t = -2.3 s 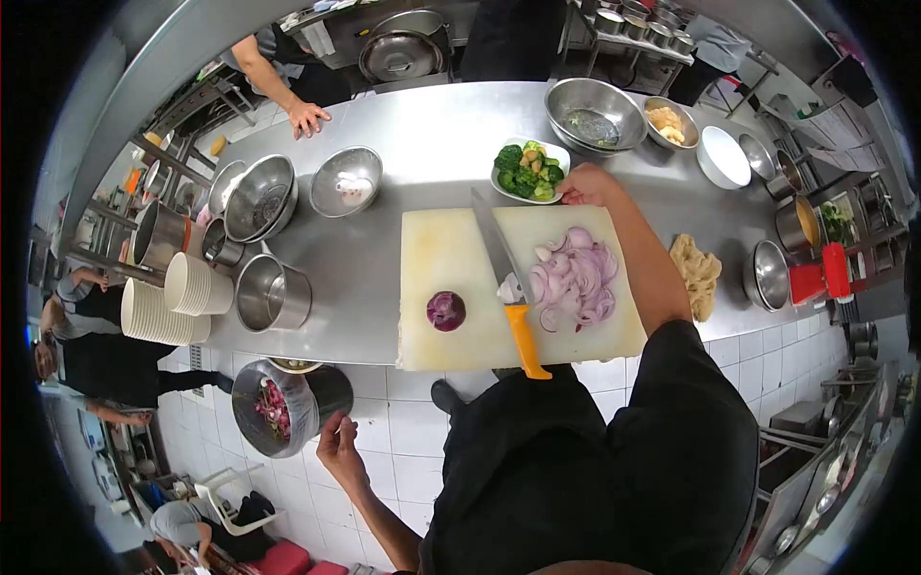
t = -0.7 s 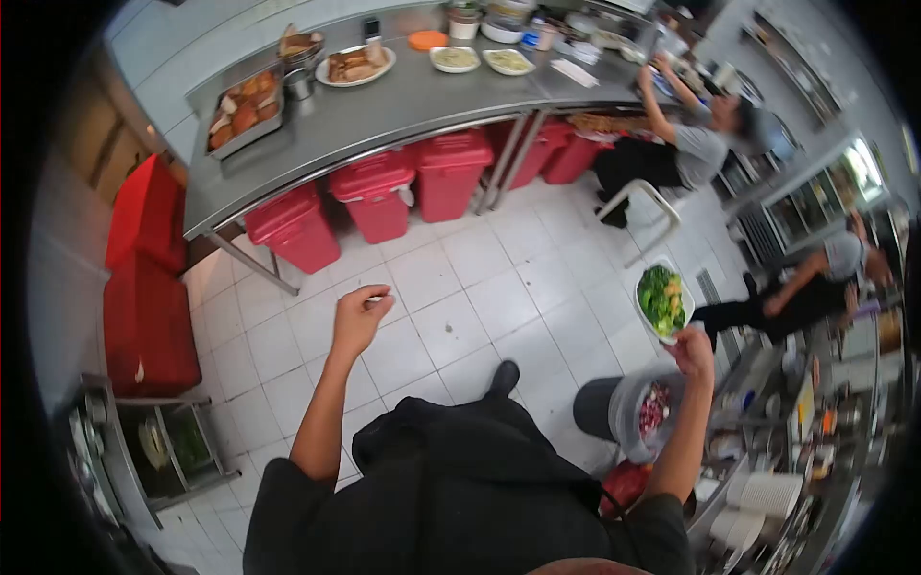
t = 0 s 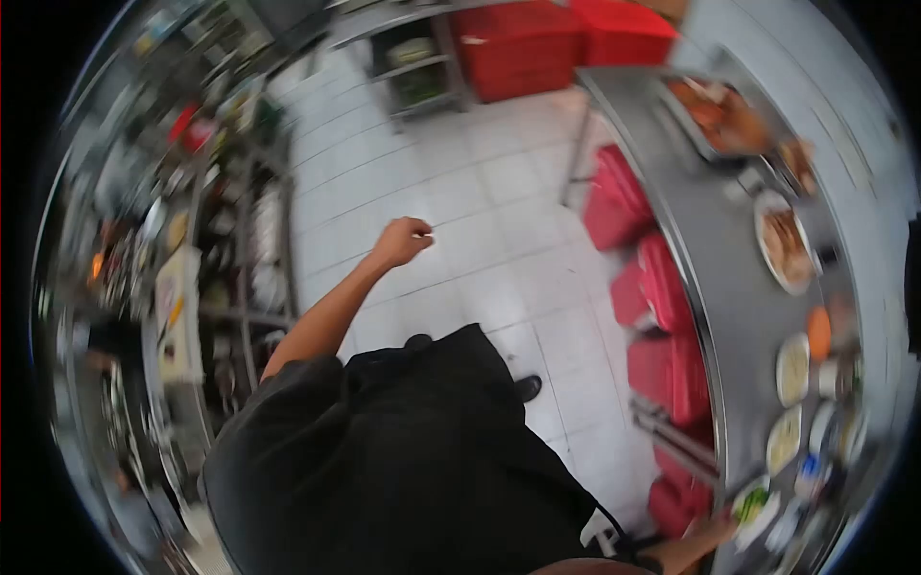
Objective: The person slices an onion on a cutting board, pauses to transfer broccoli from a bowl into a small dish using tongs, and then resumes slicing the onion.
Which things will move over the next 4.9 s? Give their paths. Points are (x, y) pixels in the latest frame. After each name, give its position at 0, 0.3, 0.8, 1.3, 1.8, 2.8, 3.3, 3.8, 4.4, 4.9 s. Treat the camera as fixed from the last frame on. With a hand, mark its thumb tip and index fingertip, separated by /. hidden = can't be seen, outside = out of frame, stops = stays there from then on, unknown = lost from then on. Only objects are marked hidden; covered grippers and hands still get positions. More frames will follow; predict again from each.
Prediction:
chef's knife with yellow-orange handle: (176, 312) (176, 312) (176, 312) (176, 312) (170, 331) (173, 326) (173, 343) (176, 344) stops
red onion, later a half: (170, 353) (170, 353) (170, 353) (170, 353) (170, 353) (170, 353) (166, 355) (164, 356) (157, 356) (146, 335)
left hand: (429, 242)/(427, 234) (342, 292)/(339, 284) (235, 348)/(236, 346) (176, 389)/(176, 390) (160, 331)/(160, 334) (147, 352)/(147, 353) (162, 359)/(160, 361) stops
right hand: (724, 511)/(730, 507) (686, 440)/(686, 435) (496, 296)/(495, 301) (221, 296)/(223, 295) (173, 320)/(168, 316) (160, 321)/(161, 316) (157, 342)/(159, 336) (162, 344)/(161, 337) (166, 347)/(165, 340) (167, 346)/(170, 338)

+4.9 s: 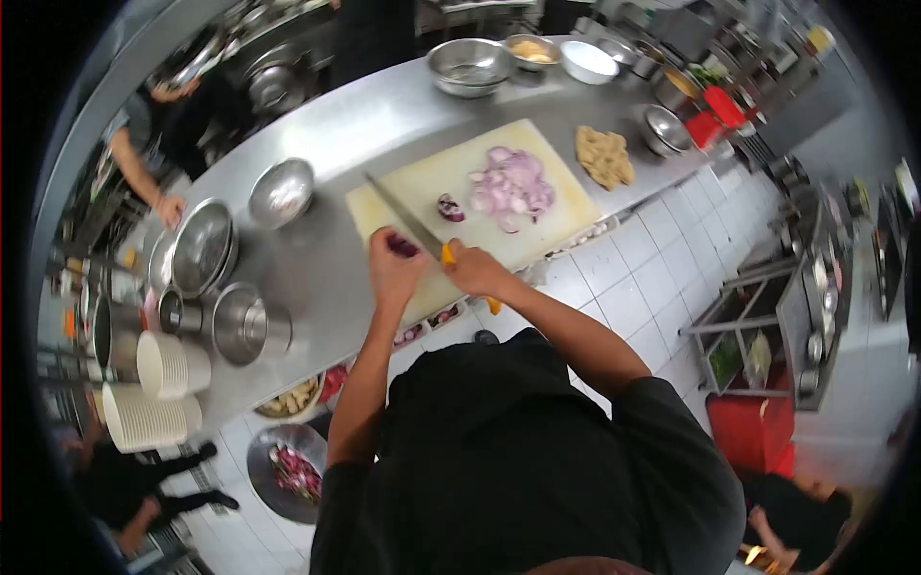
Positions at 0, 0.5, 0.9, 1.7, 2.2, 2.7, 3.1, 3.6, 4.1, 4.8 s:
chef's knife with yellow-orange handle: (429, 240) (486, 209) (499, 228) (448, 242) (433, 229) (434, 233) (429, 233) (432, 236) (424, 245) (425, 238)
red onion, later a half: (450, 208) (450, 208) (439, 211) (428, 245) stops
red onion half: (401, 246) (346, 293) (336, 293) stops
left hand: (418, 254)/(396, 234) (357, 290)/(346, 269) (452, 219)/(435, 199) (435, 246)/(427, 235) (438, 245)/(431, 233) (429, 237)/(427, 232) stops
right hand: (441, 267)/(456, 257) (489, 246)/(501, 243) (519, 257)/(526, 261) (480, 259)/(490, 249) (462, 251)/(472, 242) (464, 254)/(475, 245) stops

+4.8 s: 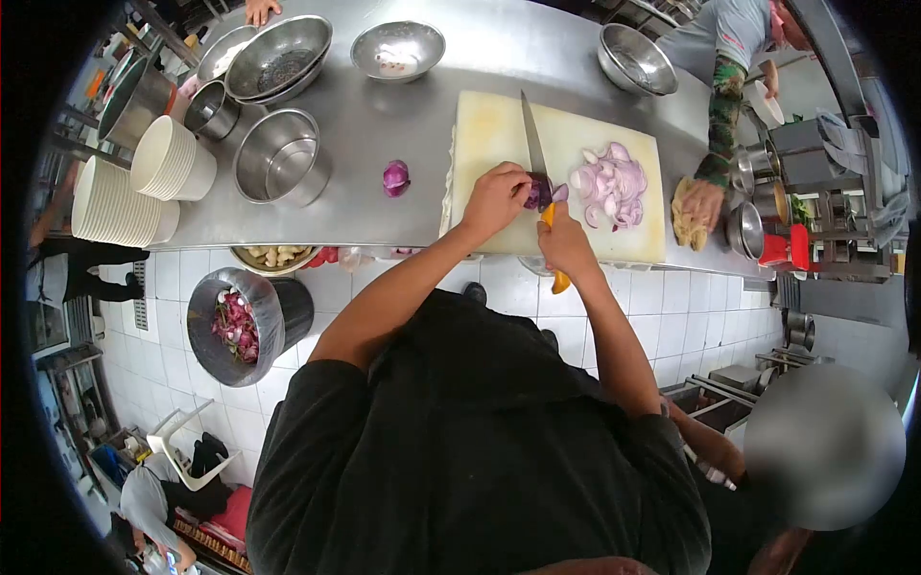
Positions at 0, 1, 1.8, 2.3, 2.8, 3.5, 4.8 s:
chef's knife with yellow-orange handle: (541, 187) (560, 190) (563, 212) (554, 199) (548, 196) (548, 200) (557, 215)
right hand: (545, 224)/(556, 218) (561, 221)/(571, 214) (561, 241)/(571, 244) (553, 236)/(562, 236) (546, 231)/(558, 226) (551, 237)/(562, 230) (558, 247)/(567, 243)

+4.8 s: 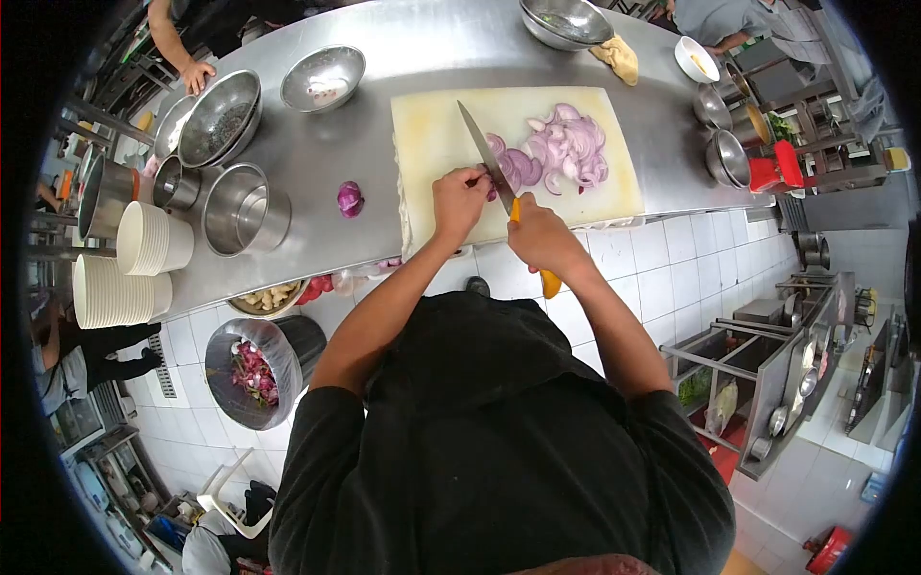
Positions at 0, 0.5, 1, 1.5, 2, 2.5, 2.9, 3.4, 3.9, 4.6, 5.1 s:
chef's knife with yellow-orange handle: (505, 193) (509, 192) (504, 194) (494, 178) (485, 184) (530, 180) (510, 185) (512, 202) (497, 179) (492, 178) (477, 170)
red onion half: (350, 198) (350, 198) (350, 198) (350, 198) (350, 198) (345, 199) (455, 172) (466, 173) stops
left hand: (484, 177)/(484, 174) (484, 178)/(482, 174) (483, 178)/(482, 176) (482, 177)/(481, 175) (409, 203)/(401, 186) (355, 207)/(344, 184) (458, 184)/(454, 158) (468, 179)/(468, 161) (464, 171)/(464, 160) stops
right hand: (513, 224)/(523, 217) (522, 222)/(530, 217) (513, 226)/(523, 222) (504, 213)/(513, 205) (497, 215)/(505, 207) (536, 210)/(546, 198) (518, 216)/(530, 213) (521, 226)/(534, 222) (499, 202)/(510, 199) (494, 203)/(506, 197) (483, 205)/(496, 197)

